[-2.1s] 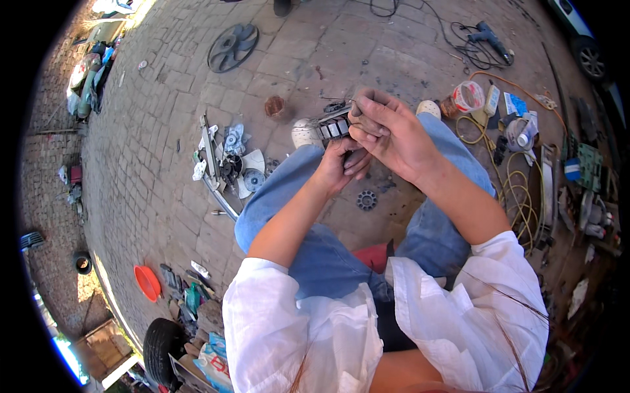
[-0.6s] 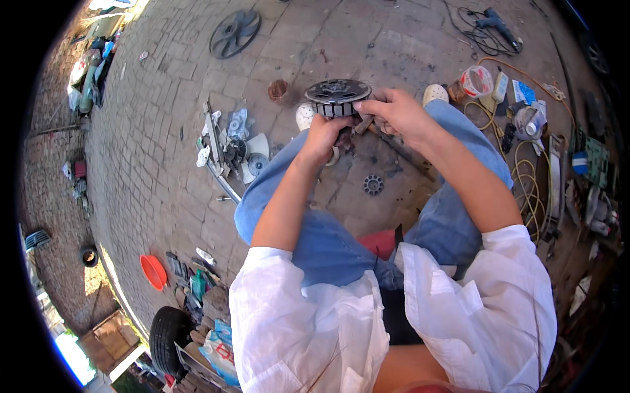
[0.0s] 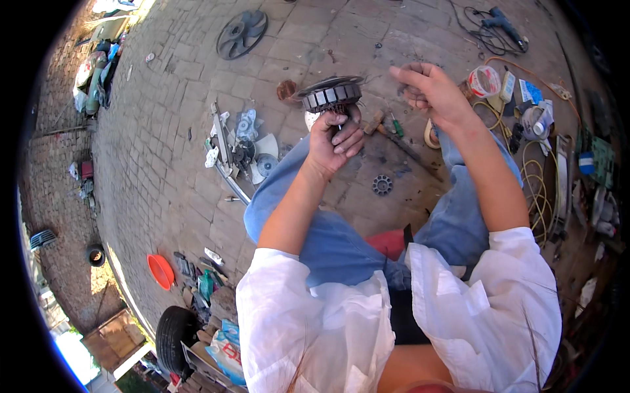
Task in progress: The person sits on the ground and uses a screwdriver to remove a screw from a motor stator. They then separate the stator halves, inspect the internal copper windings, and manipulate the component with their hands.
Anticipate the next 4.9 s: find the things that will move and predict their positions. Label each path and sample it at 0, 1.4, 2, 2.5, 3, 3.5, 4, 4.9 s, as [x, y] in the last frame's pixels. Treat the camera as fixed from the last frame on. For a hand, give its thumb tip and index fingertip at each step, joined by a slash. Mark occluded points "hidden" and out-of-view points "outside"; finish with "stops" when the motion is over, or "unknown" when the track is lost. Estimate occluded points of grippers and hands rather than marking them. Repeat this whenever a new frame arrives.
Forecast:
round metal motor armature: [331, 95] [358, 105] [353, 101] stops
thin copper wire: [379, 76] [349, 74] [346, 79] [353, 80] outside [510, 52] hidden hidden
left hand: [340, 117]/[354, 120] [337, 104]/[346, 110] [333, 99]/[335, 94] [298, 47]/[314, 43] outside outside [562, 347]/[575, 304] unknown
right hand: [391, 72]/[396, 81] [343, 71]/[359, 71] [347, 81]/[358, 84] [352, 84]/[359, 95] [384, 14]/outside [550, 186]/[490, 100] unknown

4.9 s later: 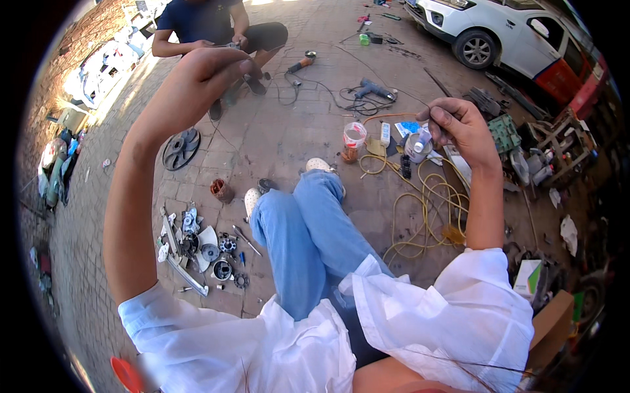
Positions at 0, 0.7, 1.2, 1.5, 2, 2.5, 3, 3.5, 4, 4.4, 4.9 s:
thin copper wire: [408, 96] [408, 79] [398, 89] [405, 110] [403, 109] [329, 183] [363, 99] [307, 164] [309, 108] [287, 159] [276, 133]
left hand: [242, 69]/[249, 66] [306, 148]/[306, 148] [334, 197]/[334, 195] [314, 189]/[310, 186] [322, 188]/[324, 188] [305, 244]/[301, 242] [294, 164]/[301, 173] [282, 174]/[283, 171] [293, 160]/[296, 158] [270, 166]/[272, 169] [277, 174]/[282, 175]
right hand: [432, 110]/[419, 116] [432, 56]/[417, 35] [406, 60]/[393, 47] [425, 85]/[405, 59] [402, 100]/[386, 83] [347, 194]/[333, 187] [401, 113]/[370, 105] [324, 172]/[315, 168] [306, 104]/[296, 96] [297, 159]/[298, 153] [277, 124]/[264, 132]

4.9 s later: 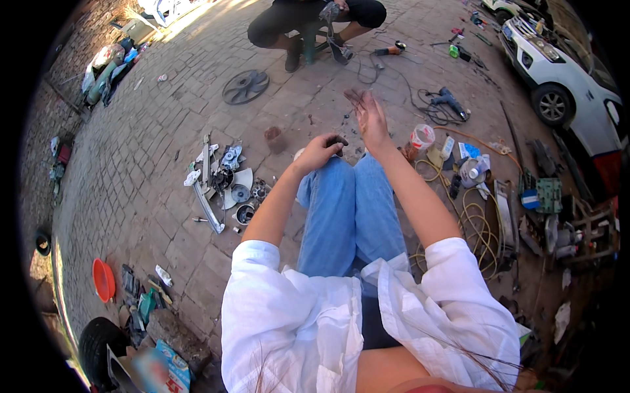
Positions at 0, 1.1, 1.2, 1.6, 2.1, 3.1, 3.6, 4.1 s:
thin copper wire: [357, 104] hidden hidden [352, 155] hidden hidden [348, 143] [342, 109]
left hand: [342, 143]/[346, 146] [304, 169]/[305, 153] [303, 168]/[302, 153] [313, 182]/[316, 155] [252, 21]/outside unknown
right hand: [365, 96]/[347, 99] [347, 142]/[349, 149] [351, 139]/[353, 146] [343, 155]/[348, 163] [331, 149]/[338, 148] [345, 144]/[351, 145] [346, 133]/[345, 142] [361, 91]/[345, 88]

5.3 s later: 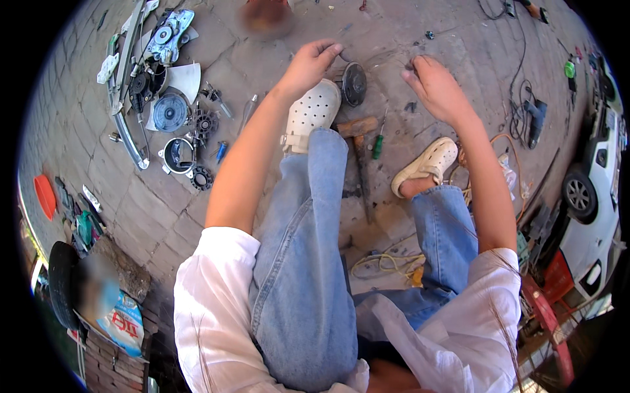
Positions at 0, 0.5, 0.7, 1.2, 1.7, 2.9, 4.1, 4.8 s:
round metal motor armature: [352, 84] [352, 84] [352, 84] [359, 95] [355, 103] [355, 103] [382, 100] [353, 96]
thin copper wire: [402, 63] [400, 42] [379, 62] [384, 97] [394, 113] [352, 154] [460, 133] [403, 172]
left hand: [341, 48]/[345, 59] [386, 36]/[392, 39] [362, 62]/[371, 59] [350, 93]/[364, 76] [350, 93]/[352, 81] [334, 121]/[342, 116] [376, 118]/[388, 82] [394, 112]/[408, 107]
right hand: [401, 75]/[414, 65] outside [375, 83]/[388, 84] [385, 107]/[381, 113] [392, 118]/[387, 125] [352, 160]/[351, 171] [456, 132]/[460, 143] [400, 184]/[408, 180]

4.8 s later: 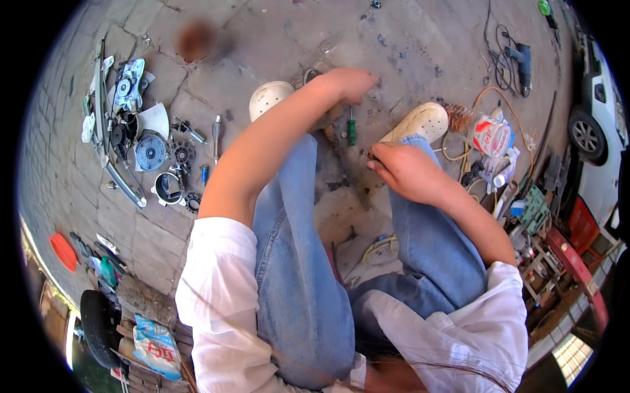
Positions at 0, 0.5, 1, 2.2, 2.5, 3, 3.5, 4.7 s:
round metal motor armature: [313, 79] [313, 79] [313, 79] [313, 79] [313, 79] [313, 79] [313, 79] [311, 102]
thin copper wire: [372, 153] [338, 134] [356, 59] [383, 152] [404, 146] [370, 186] [379, 145] [488, 119]
left hand: [356, 93]/[371, 83] [395, 99]/[430, 89] [162, 249]/[157, 225] [198, 277]/[196, 264] [199, 271]/[196, 256] [159, 272]/[155, 257] [248, 158]/[247, 126] [303, 101]/[306, 70]
right hand: [371, 166]/[380, 161] [346, 143]/[352, 142] [350, 49]/[334, 58] [380, 145]/[367, 151] [400, 122]/[389, 141] [360, 178]/[352, 190] [379, 148]/[359, 145] [527, 140]/[494, 142]

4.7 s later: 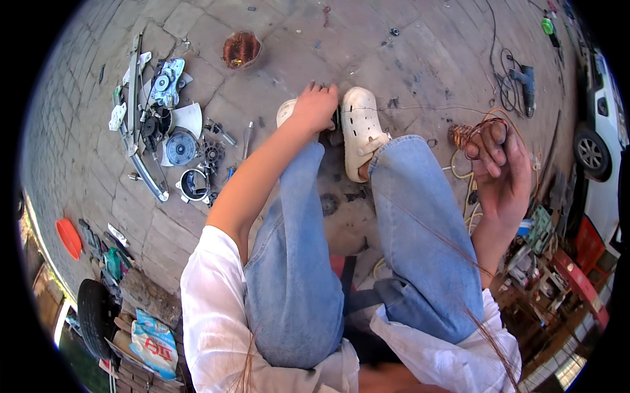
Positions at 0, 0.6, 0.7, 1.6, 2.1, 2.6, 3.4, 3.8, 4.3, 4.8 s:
round metal motor armature: [334, 118] [336, 111] [338, 110] [330, 104] [334, 112] [340, 113] [338, 108] [335, 112] [331, 112] [317, 108]
thin copper wire: [482, 123] [440, 56] [453, 34] [395, 77] [353, 152] [360, 130] [371, 95] [337, 180] [378, 69] [368, 85]
left hand: [327, 116]/[332, 88] [334, 95]/[338, 91] [346, 90]/[350, 88] [343, 133]/[352, 118] [318, 118]/[329, 105] [324, 121]/[336, 103] [310, 98]/[319, 85] [312, 106]/[324, 95] [317, 104]/[327, 92] [343, 125]/[351, 119]
right hand: [513, 136]/[488, 141] [481, 65]/[455, 41] [488, 41]/[462, 15] [430, 68]/[392, 57] [351, 160]/[369, 158] [345, 195]/[344, 188] [361, 111]/[373, 95] [337, 184]/[347, 178] [398, 49]/[369, 48] [425, 59]/[359, 68]

